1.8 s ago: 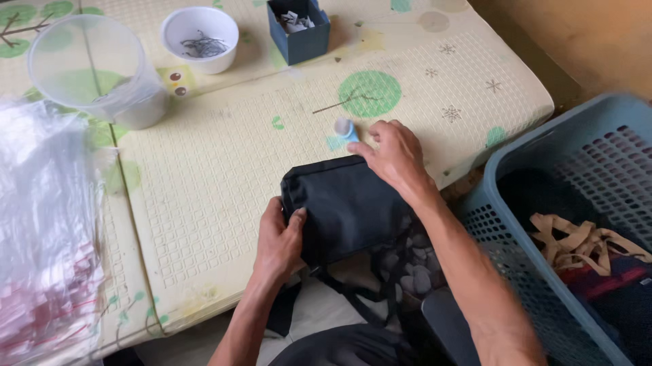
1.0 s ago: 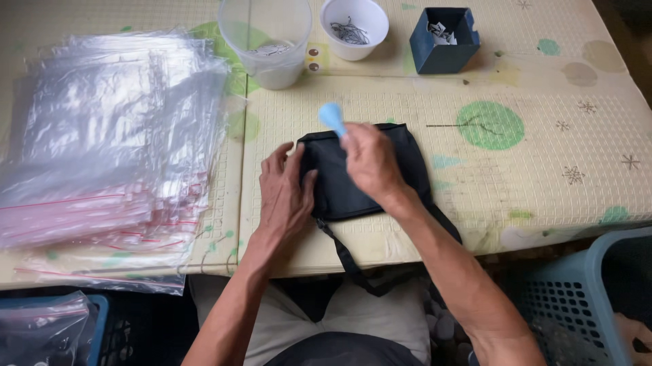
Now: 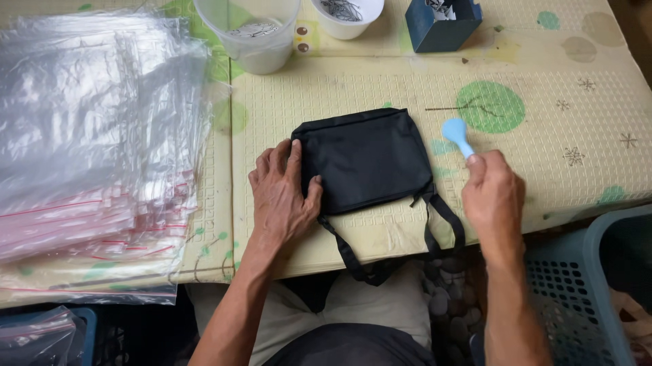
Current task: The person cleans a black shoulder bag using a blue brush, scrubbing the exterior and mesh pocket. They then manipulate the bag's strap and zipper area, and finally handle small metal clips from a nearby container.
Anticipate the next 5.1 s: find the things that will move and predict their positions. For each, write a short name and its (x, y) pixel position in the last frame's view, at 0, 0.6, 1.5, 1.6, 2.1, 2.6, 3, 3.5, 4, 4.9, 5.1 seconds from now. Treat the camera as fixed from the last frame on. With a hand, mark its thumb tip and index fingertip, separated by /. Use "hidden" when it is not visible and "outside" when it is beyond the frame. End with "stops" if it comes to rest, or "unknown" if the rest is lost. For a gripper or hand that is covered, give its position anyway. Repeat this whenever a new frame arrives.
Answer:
black shoulder bag: (361, 160) (359, 160) (363, 160) (362, 159) (361, 157) (348, 157) (359, 158) (365, 149) (372, 144) (369, 145) (366, 143)
small blue brush: (465, 146) (423, 179) (477, 195) (443, 200) (342, 202) (358, 115) (440, 167) (460, 222) (361, 218) (357, 239) (452, 194)
left hand: (317, 182)/(298, 143) (312, 182)/(297, 143) (309, 185)/(296, 142) (309, 184)/(297, 142) (296, 173)/(277, 132) (304, 189)/(304, 146) (303, 188)/(303, 145) (361, 201)/(356, 190) (364, 172)/(356, 180) (363, 175)/(358, 179) (359, 188)/(355, 187)
right hand: (477, 162)/(470, 170) (441, 200)/(429, 185) (483, 226)/(482, 200) (450, 233)/(452, 204) (359, 229)/(348, 198) (372, 146)/(358, 121) (458, 190)/(440, 164) (471, 256)/(468, 229) (369, 243)/(368, 213) (377, 258)/(359, 238) (468, 226)/(463, 193)

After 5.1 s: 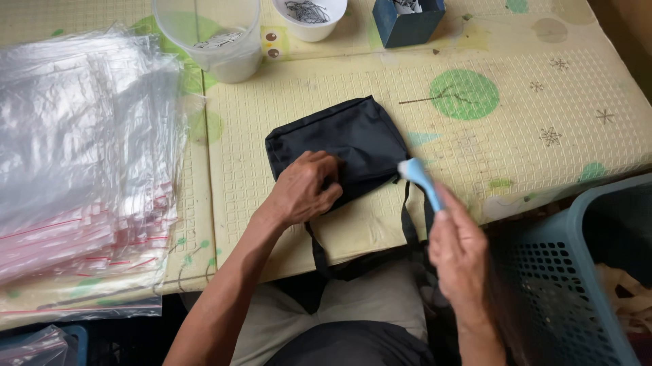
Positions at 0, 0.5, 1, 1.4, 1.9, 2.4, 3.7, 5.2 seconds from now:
black shoulder bag: (339, 142) (336, 139) (344, 143) (327, 150) (389, 109) (339, 160) stops
small blue brush: (426, 185) (386, 123) (332, 273) (437, 223) (501, 198) (338, 206) (414, 135) (386, 124)
left hand: (336, 186)/(333, 186) (340, 196)/(332, 192) (341, 173)/(339, 169) (423, 150)/(405, 145) (347, 129)/(321, 138) (305, 203)/(291, 181) (303, 203)/(280, 182) (306, 204)/(277, 167)
right hand: (443, 216)/(437, 184) (400, 139)/(388, 120) (357, 283)/(331, 266) (454, 254)/(445, 225) (499, 230)/(508, 201) (359, 234)/(344, 207) (423, 173)/(421, 140) (398, 146)/(388, 123)

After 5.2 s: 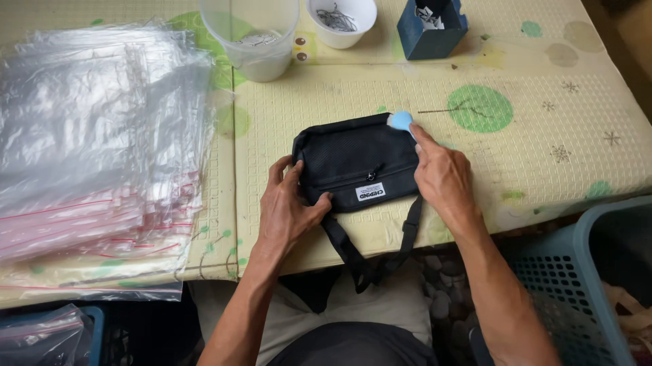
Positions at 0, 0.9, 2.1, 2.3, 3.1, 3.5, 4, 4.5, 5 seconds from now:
black shoulder bag: (358, 161) (355, 156) (362, 153) (359, 155) (359, 150) (361, 151) (362, 150) (361, 151) (365, 145)
small blue brush: (409, 127) (325, 199) (422, 196) (422, 195) (418, 183) (415, 185) (359, 220) (483, 136) (477, 143)
left hand: (328, 199)/(300, 161) (323, 204)/(279, 148) (330, 206)/(324, 204) (327, 193)/(324, 191) (326, 185)/(322, 182) (325, 188)/(322, 187) (329, 190)/(326, 185) (332, 194)/(330, 186) (331, 188)/(333, 175)
right hand: (419, 148)/(410, 126) (345, 209)/(317, 191) (431, 220)/(424, 193) (434, 218)/(427, 192) (428, 203)/(423, 173) (422, 212)/(421, 183) (375, 241)/(363, 214) (488, 156)/(494, 156) (402, 196)/(407, 181)

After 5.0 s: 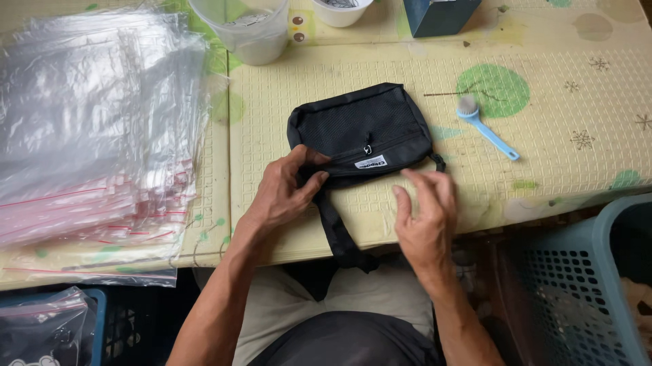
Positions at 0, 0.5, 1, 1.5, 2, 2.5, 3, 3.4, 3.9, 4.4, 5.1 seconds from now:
black shoulder bag: (360, 132) (360, 131) (362, 129) (363, 131) (363, 133) (364, 119) (359, 122) stops
left hand: (324, 177)/(326, 164) (309, 174)/(323, 163) (314, 174)/(326, 165) (318, 181)/(327, 172) (340, 185)/(337, 172) (387, 149)/(380, 149) (384, 151)/(382, 148) (383, 152)/(380, 146) (382, 152)/(380, 148) (384, 157)/(384, 153) (390, 157)/(385, 158)
right hand: (398, 186)/(404, 170) (313, 191)/(319, 185) (313, 198)/(321, 181) (325, 197)/(327, 189) (426, 190)/(436, 188) (411, 165)/(422, 169) (391, 168)/(392, 165) (397, 178)/(402, 181) (392, 171)/(394, 172) (418, 154)/(435, 125) (409, 159)/(416, 149)

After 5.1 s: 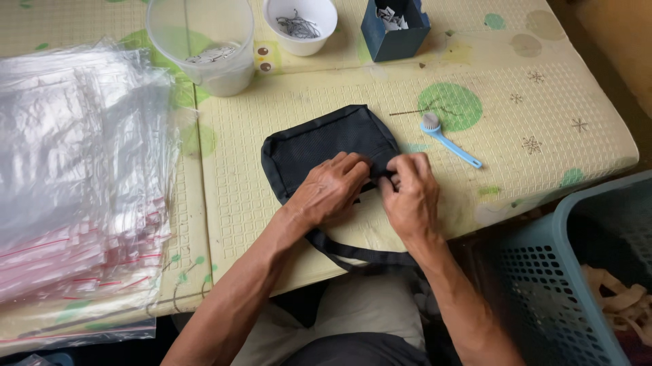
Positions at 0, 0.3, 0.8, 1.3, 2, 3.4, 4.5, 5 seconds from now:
left hand: (366, 179)/(361, 180) (364, 179)/(362, 180) (360, 168)/(359, 165) (366, 170)/(362, 167) (362, 165)/(360, 162) (365, 170)/(361, 169) (365, 167)/(363, 165) (351, 182)/(347, 172)
right hand: (383, 179)/(389, 169) (383, 154)/(400, 137) (374, 197)/(407, 171) (385, 164)/(387, 158) (385, 184)/(419, 160) (386, 161)/(393, 147) (381, 160)/(382, 130) (374, 146)/(382, 134)

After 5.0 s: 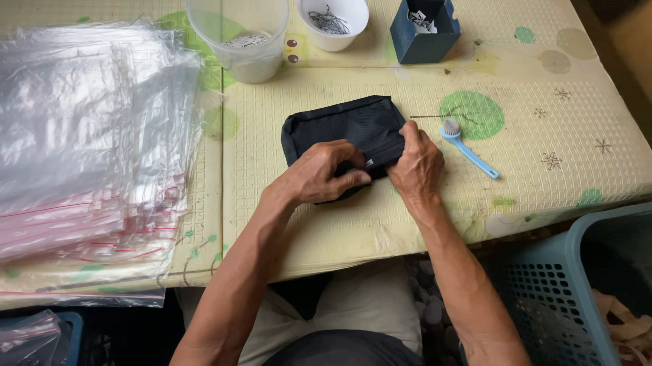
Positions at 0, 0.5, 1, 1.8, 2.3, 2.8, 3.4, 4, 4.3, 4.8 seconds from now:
left hand: (368, 177)/(364, 167) (360, 208)/(347, 189) (355, 195)/(348, 182) (348, 188)/(349, 180) (352, 211)/(349, 184) (350, 199)/(347, 187) (352, 188)/(346, 183) (355, 188)/(348, 183) stops
right hand: (392, 145)/(402, 134) (395, 171)/(405, 129) (390, 176)/(426, 133) (359, 195)/(377, 191) (367, 196)/(372, 197) (361, 191)/(374, 198) (367, 193)/(372, 191) (385, 178)/(403, 168) (411, 163)/(420, 144) (352, 199)/(370, 188)

